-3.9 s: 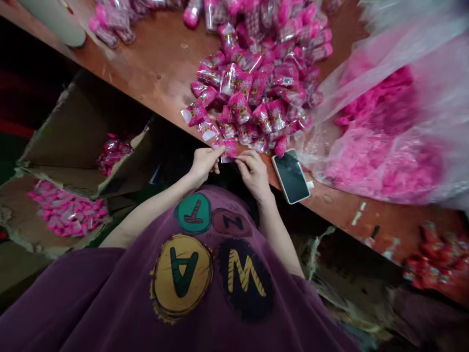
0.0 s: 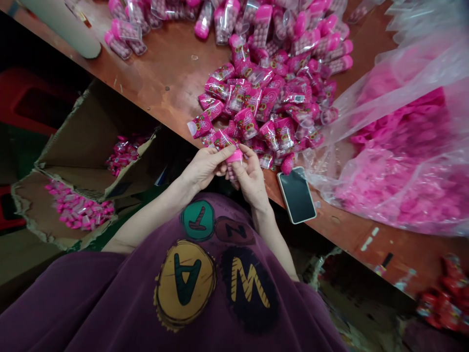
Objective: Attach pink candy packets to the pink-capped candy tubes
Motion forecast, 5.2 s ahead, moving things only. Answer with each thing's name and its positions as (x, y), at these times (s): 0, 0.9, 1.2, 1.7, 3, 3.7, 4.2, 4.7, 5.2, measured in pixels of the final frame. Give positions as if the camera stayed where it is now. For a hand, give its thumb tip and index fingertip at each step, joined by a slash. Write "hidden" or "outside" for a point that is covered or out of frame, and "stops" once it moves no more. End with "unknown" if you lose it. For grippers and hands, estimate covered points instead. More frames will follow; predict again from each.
pink candy packet: (226, 145) (226, 144) (229, 148) (225, 137) (219, 138) (229, 160) (230, 158) (228, 159) (234, 164)
pink-capped candy tube: (234, 164) (231, 158) (232, 156) (231, 144) (219, 148) (232, 176) (230, 173) (233, 181) (255, 171)
left hand: (239, 141)/(228, 165) (237, 146)/(227, 160) (243, 157)/(233, 173) (238, 145)/(233, 165) (216, 146)/(228, 138) (231, 170)/(228, 165) (215, 164)/(222, 154) (234, 165)/(225, 180) (240, 168)/(227, 176)
right hand: (234, 160)/(238, 145) (230, 164)/(239, 146) (235, 163)/(239, 150) (234, 150)/(236, 140) (223, 147)/(221, 142) (221, 181)/(229, 162) (233, 175)/(233, 163) (234, 176)/(232, 172) (236, 168)/(245, 162)

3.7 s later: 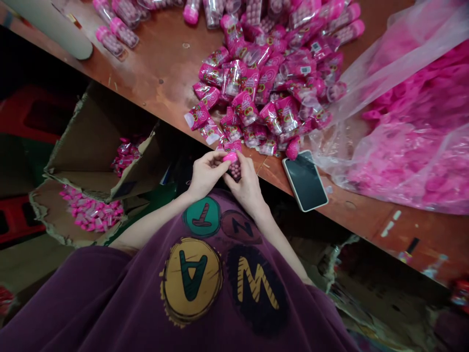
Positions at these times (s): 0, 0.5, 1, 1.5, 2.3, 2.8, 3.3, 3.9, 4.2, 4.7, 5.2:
pink-capped candy tube: (234, 165) (232, 164) (236, 171) (258, 158) (259, 158) (242, 165) (236, 165) (236, 164) (234, 167) stops
left hand: (232, 159)/(229, 155) (216, 155)/(222, 145) (235, 153)/(227, 170) (241, 155)/(228, 166) (229, 140)/(219, 153) (224, 137)/(219, 151) (227, 137)/(222, 154) (238, 151)/(230, 165) (237, 156)/(232, 166) stops
right hand: (223, 172)/(230, 152) (236, 166)/(235, 153) (236, 166)/(234, 162) (237, 156)/(247, 149) (256, 151)/(255, 156) (241, 161)/(240, 166) (235, 161)/(236, 156) (229, 166)/(239, 146) (231, 165)/(233, 147) (230, 164)/(231, 145) (224, 171)/(234, 146)

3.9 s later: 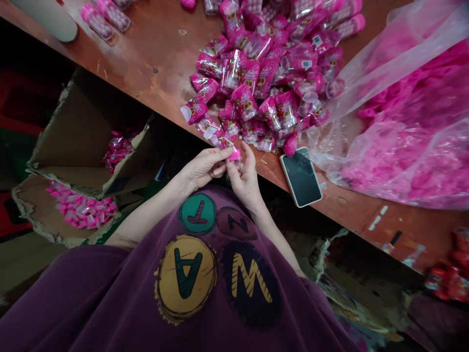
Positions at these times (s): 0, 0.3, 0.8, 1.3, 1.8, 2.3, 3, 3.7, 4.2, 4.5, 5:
pink candy packet: (226, 145) (223, 146) (223, 145) (220, 145) (218, 140) (219, 142) (235, 127) (250, 43) stops
pink-capped candy tube: (234, 160) (232, 163) (232, 161) (231, 164) (229, 161) (226, 158) (240, 134) (250, 43) stops
pink-capped candy tube: (97, 22) (97, 22) (97, 22) (97, 22) (97, 22) (97, 22) (97, 22) (93, 13) (145, 55) (188, 91) (248, 155)
left hand: (237, 147)/(229, 161) (237, 152)/(231, 162) (237, 153)/(234, 160) (237, 154)/(233, 161) (236, 147)/(231, 162) (235, 149)/(230, 161) (235, 135)/(240, 145) (127, 34)/(123, 20) (154, 69)/(158, 64) (184, 96)/(179, 96) (218, 138)/(212, 152)
right hand: (228, 162)/(238, 142) (230, 161)/(232, 142) (229, 160)/(230, 140) (223, 167)/(233, 141) (228, 167)/(234, 145) (227, 165)/(233, 144) (235, 130)/(234, 122) (228, 77)/(220, 58) (194, 116)/(183, 111) (198, 107)/(199, 98) (237, 154)/(244, 152)

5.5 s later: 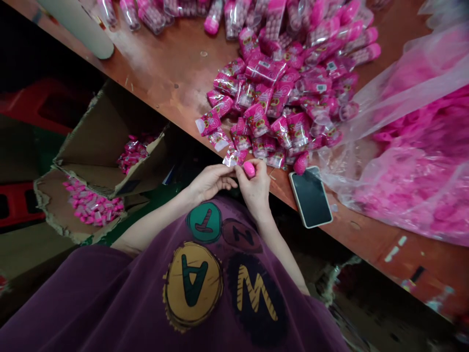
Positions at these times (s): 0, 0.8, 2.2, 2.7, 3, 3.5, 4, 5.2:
pink-capped candy tube: (250, 171) (257, 167) (257, 173) (255, 170) (264, 168) (257, 164) (259, 167) (241, 174)
pink candy packet: (234, 157) (241, 159) (237, 166) (238, 157) (240, 160) (229, 159) (236, 158) (226, 153)
left hand: (234, 168)/(238, 171) (234, 159)/(230, 174) (234, 159)/(234, 151) (239, 153)/(234, 164) (242, 163)/(231, 173) (231, 155)/(222, 166) (239, 156)/(230, 167) (228, 143)/(219, 160)
right hand: (237, 166)/(244, 165) (252, 166)/(254, 163) (244, 173)/(246, 156) (240, 163)/(245, 163) (246, 162)/(253, 155) (253, 163)/(253, 156) (243, 163)/(250, 155) (240, 165)/(242, 165)

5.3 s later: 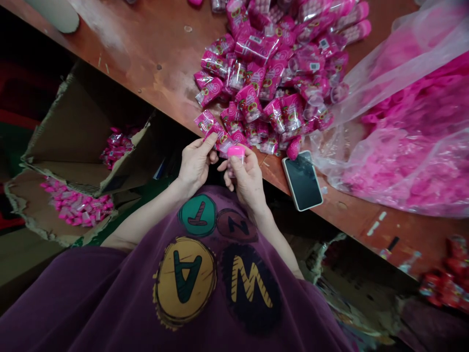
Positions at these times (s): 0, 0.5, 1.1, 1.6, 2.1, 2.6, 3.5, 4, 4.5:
pink-capped candy tube: (235, 159) (231, 162) (228, 161) (229, 161) (228, 159) (225, 160) (221, 162) stops
pink candy packet: (218, 139) (219, 139) (220, 142) (222, 144) (221, 144) (218, 143) (215, 144) (214, 143) (211, 147)
left hand: (221, 129)/(212, 149) (227, 135)/(218, 151) (232, 143)/(219, 159) (232, 146)/(221, 162) (231, 145)/(223, 161) (227, 146)/(218, 164) (225, 151)/(216, 162) (224, 150)/(223, 164) (223, 155)/(219, 167)
right hand: (233, 153)/(234, 150) (225, 157)/(231, 146) (229, 162)/(228, 145) (227, 160)/(226, 143) (220, 165)/(227, 143) (221, 168)/(226, 148) (217, 170)/(224, 151) (217, 169)/(225, 149) (213, 170)/(220, 149)

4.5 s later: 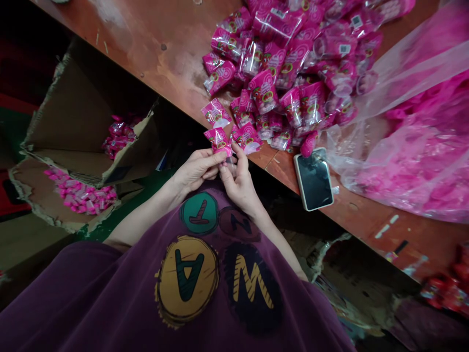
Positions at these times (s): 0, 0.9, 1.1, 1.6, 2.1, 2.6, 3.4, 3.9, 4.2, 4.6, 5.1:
left hand: (233, 150)/(227, 162) (233, 153)/(229, 164) (235, 156)/(230, 163) (237, 147)/(230, 162) (232, 149)/(226, 161) (239, 153)/(232, 164) (232, 154)/(233, 160) (233, 144)/(233, 155) (238, 157)/(231, 168) (233, 148)/(230, 161) (232, 152)/(225, 154)

